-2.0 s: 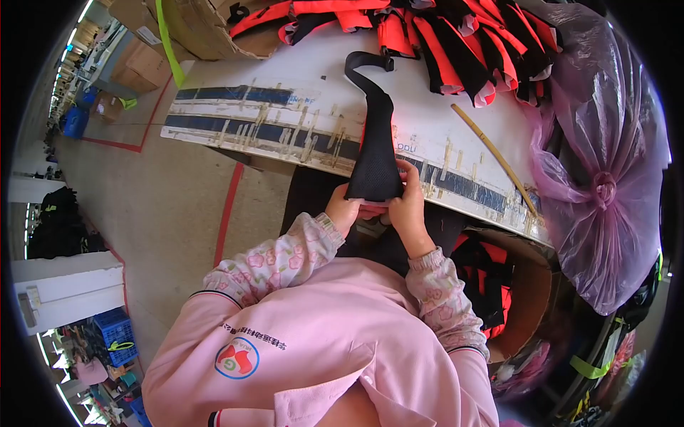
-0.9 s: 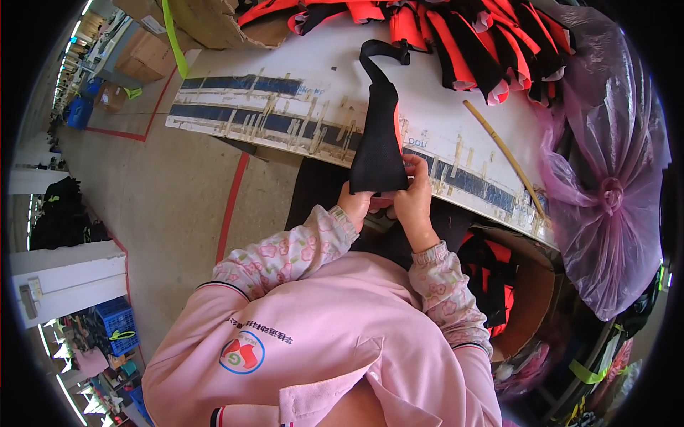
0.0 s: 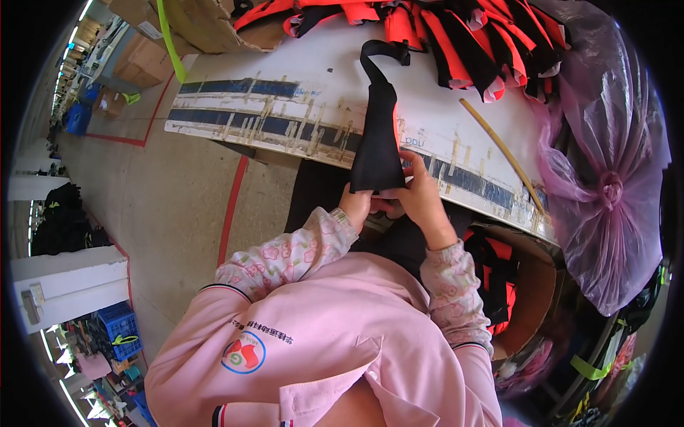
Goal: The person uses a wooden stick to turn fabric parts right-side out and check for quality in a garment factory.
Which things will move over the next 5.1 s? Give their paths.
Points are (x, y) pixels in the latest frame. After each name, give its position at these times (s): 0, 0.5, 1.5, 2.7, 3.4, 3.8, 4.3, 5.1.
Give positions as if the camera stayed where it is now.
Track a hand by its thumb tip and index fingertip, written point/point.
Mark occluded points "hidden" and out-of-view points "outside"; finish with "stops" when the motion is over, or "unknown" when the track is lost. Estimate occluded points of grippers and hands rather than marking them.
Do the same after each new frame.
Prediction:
black and orange strapped pouch: (378, 141) (396, 148) (392, 141) (397, 145) (400, 147) (396, 150) (390, 146) (382, 150)
wooden stick: (504, 153) (504, 153) (504, 153) (431, 262) (435, 253) (421, 221) (403, 207) (407, 209)
left hand: (378, 176)/(388, 177) (383, 176)/(395, 186) (389, 182)/(401, 179) (397, 189)/(409, 187) (397, 191)/(408, 189) (398, 201)/(408, 205) (402, 196)/(407, 201) (398, 198)/(408, 207)
right hand: (390, 194)/(402, 158) (386, 166)/(400, 128) (384, 159)/(393, 125) (460, 310)/(450, 309) (458, 299)/(450, 310) (428, 247)/(426, 264) (414, 213)/(407, 229) (409, 218)/(405, 236)

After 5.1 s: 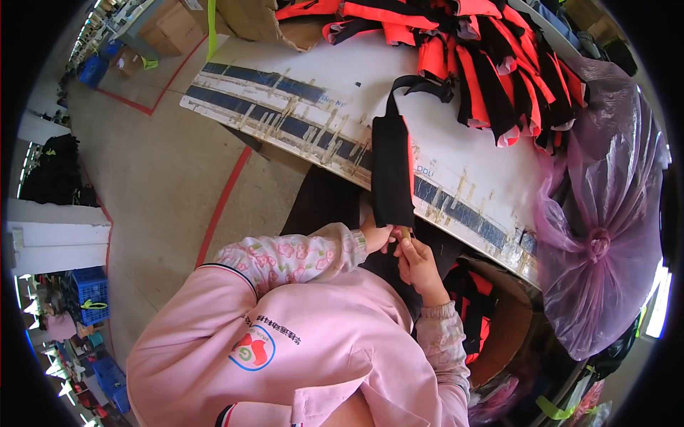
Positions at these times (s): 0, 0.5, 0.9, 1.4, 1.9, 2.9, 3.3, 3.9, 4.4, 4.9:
black and orange strapped pouch: (391, 171) (408, 167) (411, 171) (407, 169) (411, 165) (385, 133) (400, 144) (398, 144) (402, 140) (402, 140)
wooden stick: (405, 232) (415, 240) (410, 228) (416, 252) (416, 260) (497, 198) (485, 196) stops
gray foam pad: hidden hidden hidden hidden hidden hidden hidden (566, 193) (536, 184) (411, 246)
left hand: (397, 220)/(405, 229) (401, 212)/(411, 219) (405, 214)/(411, 222) (399, 219)/(407, 229) (407, 207)/(417, 217) (385, 169)/(394, 179) (402, 190)/(400, 201) (399, 192)/(401, 201) (403, 187)/(410, 197) (401, 186)/(408, 194)
right hand: (406, 240)/(399, 257) (414, 269)/(402, 281) (409, 235)/(396, 247) (417, 293)/(412, 303) (425, 315)/(424, 326) (499, 258)/(503, 262) (567, 217)/(578, 217) (574, 206)/(573, 204) (555, 213)/(562, 207) (436, 255)/(427, 257)

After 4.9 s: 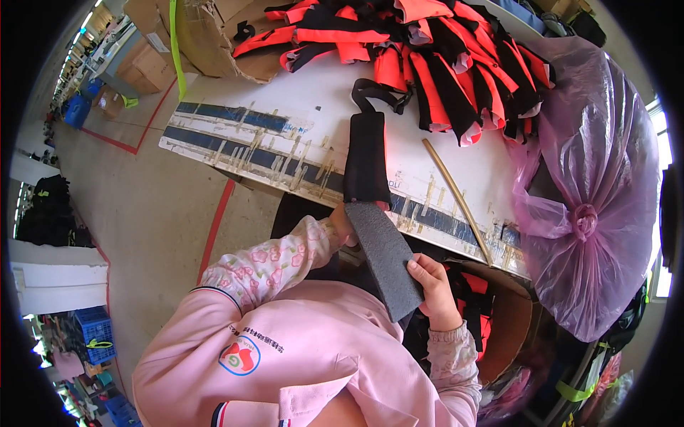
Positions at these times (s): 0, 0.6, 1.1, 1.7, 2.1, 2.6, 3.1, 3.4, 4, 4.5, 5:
black and orange strapped pouch: (367, 158) (377, 170) (379, 174) (384, 182) (381, 179) (378, 182) (382, 179) (378, 184) (371, 177) stops
gray foam pad: (385, 259) (390, 251) (372, 229) (363, 234) hidden hidden hidden hidden hidden hidden hidden
left hand: (371, 202)/(379, 209) (378, 218)/(385, 215) (375, 212)/(389, 211) (379, 236)/(387, 225) (374, 237)/(382, 238) (371, 226)/(377, 223) (377, 223)/(384, 217) (374, 242)/(380, 241) (370, 224)/(375, 230) (369, 217)/(374, 222) (358, 220)/(370, 226)
right hand: (410, 265)/(402, 268) (411, 252)/(404, 253) (379, 261)/(382, 231) (377, 244)/(379, 237) (373, 231)/(370, 221) (367, 232)/(364, 212) (367, 233)/(367, 222) (365, 233)/(361, 212) (369, 244)/(364, 231) (372, 242)/(371, 213) (372, 240)/(371, 215)

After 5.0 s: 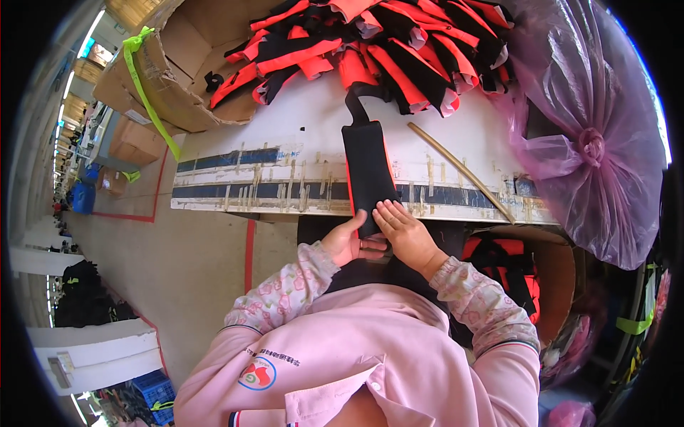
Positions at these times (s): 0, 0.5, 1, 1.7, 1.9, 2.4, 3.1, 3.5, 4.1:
black and orange strapped pouch: (370, 176) (358, 174) (345, 188) (331, 212) (330, 210) (354, 201) (377, 160) (373, 188) (519, 236)
left hand: (369, 219)/(383, 222) (374, 228)/(380, 236) (365, 237)/(368, 243) (350, 261)/(350, 260) (349, 260)/(348, 259) (361, 247)/(363, 250) (341, 187)/(373, 202) (337, 159)/(351, 149) (360, 188)/(374, 195)
right hand: (389, 234)/(380, 211) (359, 222)/(362, 186) (324, 174)/(331, 144) (322, 169)/(320, 150) (322, 166)/(318, 153) (337, 164)/(331, 156) (408, 183)/(407, 174) (412, 229)/(410, 209) (554, 249)/(557, 222)

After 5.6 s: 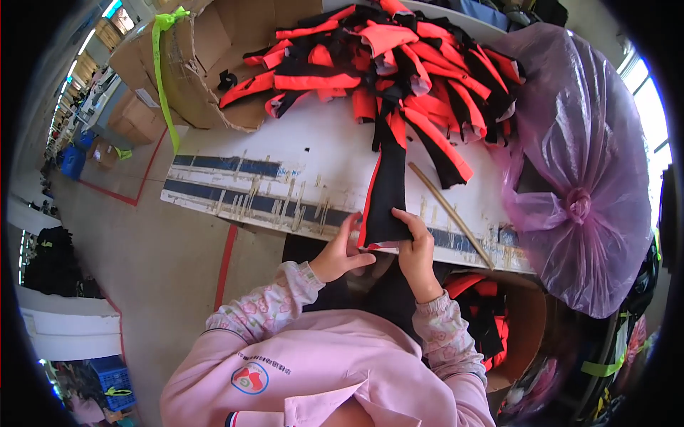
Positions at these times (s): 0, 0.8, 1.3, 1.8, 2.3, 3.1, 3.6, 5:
black and orange strapped pouch: (385, 197) outside (514, 22) (361, 223) (366, 221) (368, 210) (367, 203) (404, 187)
black and orange strapped pouch: hidden (378, 146) (352, 129) stops
left hand: (374, 250)/(370, 214) (398, 189)/(407, 164) (330, 139)/(321, 127) (367, 278)/(351, 230) (342, 250)/(357, 250) (361, 245)/(370, 245) (369, 236)/(375, 238) (403, 206)/(414, 222)
right hand: (408, 241)/(397, 211) (523, 17)/(507, 1) (556, 83)/(553, 43) (390, 260)/(378, 234) (379, 260)/(374, 237) (388, 239)/(377, 224) (387, 227)/(378, 212) (409, 211)/(418, 213)

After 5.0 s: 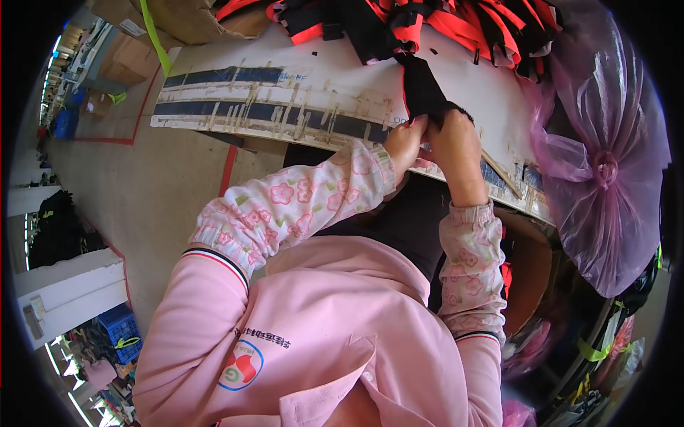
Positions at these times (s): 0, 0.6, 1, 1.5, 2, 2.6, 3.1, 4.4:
black and orange strapped pouch: (425, 94) (455, 99) (472, 104) (476, 105) (475, 107) (459, 100) (421, 121) (430, 131)
left hand: (424, 114)/(435, 134) (448, 101)/(456, 115) (464, 107)/(468, 116) (468, 112)/(470, 122) (472, 117)/(476, 124) (448, 126)/(450, 128) (400, 162)/(414, 178) (424, 177)/(434, 178)
right hand: (430, 121)/(439, 126) (457, 144)/(459, 137) (475, 151)/(473, 137) (484, 142)/(484, 118) (486, 149)/(477, 129) (468, 141)/(462, 129) (418, 179)/(415, 168) (424, 149)/(428, 120)

